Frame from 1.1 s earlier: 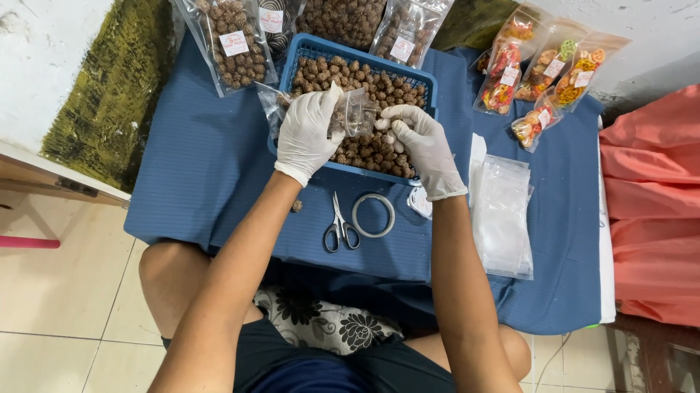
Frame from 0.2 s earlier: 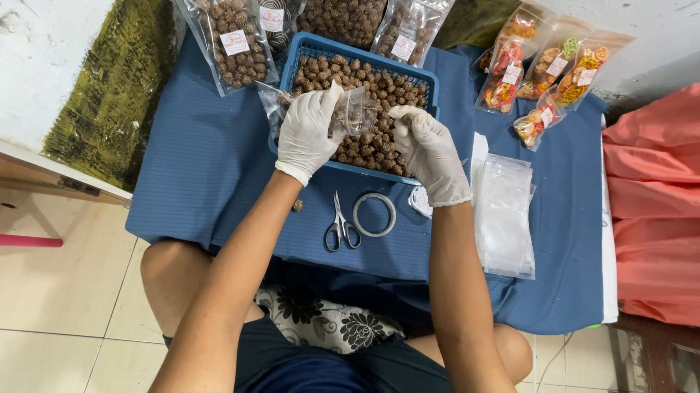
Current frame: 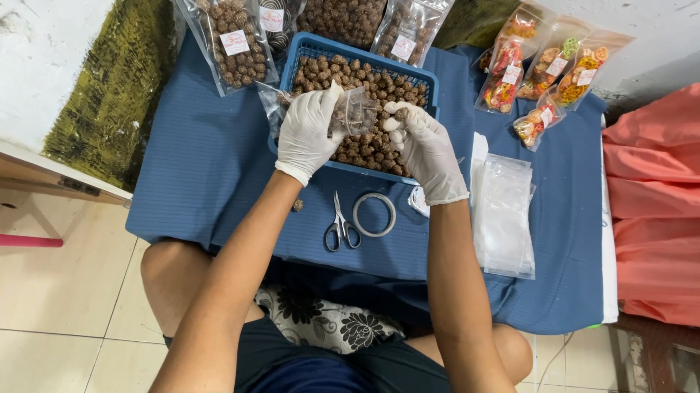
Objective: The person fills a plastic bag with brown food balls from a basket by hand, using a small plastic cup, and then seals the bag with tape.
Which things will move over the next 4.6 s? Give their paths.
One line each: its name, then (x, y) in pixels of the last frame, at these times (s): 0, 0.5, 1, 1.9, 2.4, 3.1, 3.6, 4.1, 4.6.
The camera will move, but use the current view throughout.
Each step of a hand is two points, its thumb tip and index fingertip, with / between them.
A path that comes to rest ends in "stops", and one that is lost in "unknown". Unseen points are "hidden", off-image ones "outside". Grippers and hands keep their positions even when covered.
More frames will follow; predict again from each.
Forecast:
handful of brown food balls: hidden hidden hidden (402, 114) (380, 112) (384, 112) (377, 113) hidden hidden
right hand: (407, 111)/(395, 107) (424, 95)/(415, 85) (377, 108)/(375, 87) (409, 95)/(386, 91) (382, 101)/(373, 96) (401, 94)/(381, 98) (384, 120)/(381, 105) (392, 116)/(391, 98) (385, 114)/(382, 96)

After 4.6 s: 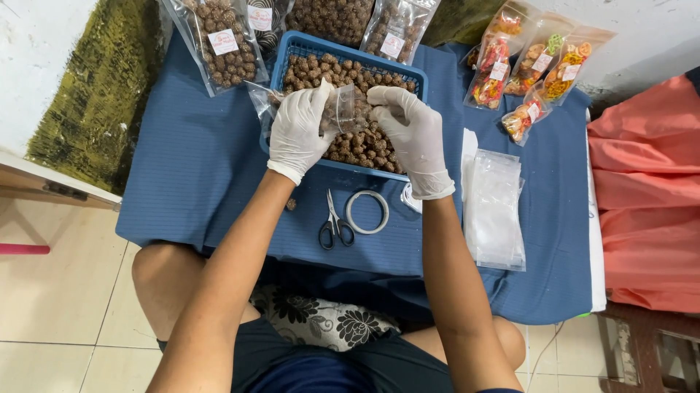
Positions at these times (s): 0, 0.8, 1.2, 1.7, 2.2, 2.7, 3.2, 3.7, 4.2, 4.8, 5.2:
clear plastic bag of brown food balls: (315, 108) (376, 88) (393, 93) (395, 116) (399, 112) (409, 112) (410, 130) (412, 128) (413, 113) (412, 123) (413, 122)
left hand: (328, 122)/(328, 83) (400, 120)/(342, 51) (380, 125)/(362, 57) (377, 134)/(381, 78) (325, 77)/(346, 92) (380, 126)/(339, 49) (398, 162)/(394, 87) (376, 156)/(369, 113) (344, 101)/(350, 89) (357, 117)/(356, 113) (348, 106)/(354, 113)
right hand: (375, 111)/(372, 93) (427, 92)/(417, 90) (467, 86)/(443, 78) (409, 125)/(402, 116) (433, 140)/(422, 112) (443, 140)/(439, 104) (412, 157)/(414, 120) (427, 147)/(431, 116) (437, 138)/(439, 106) (433, 149)/(435, 114) (433, 151)/(435, 117)

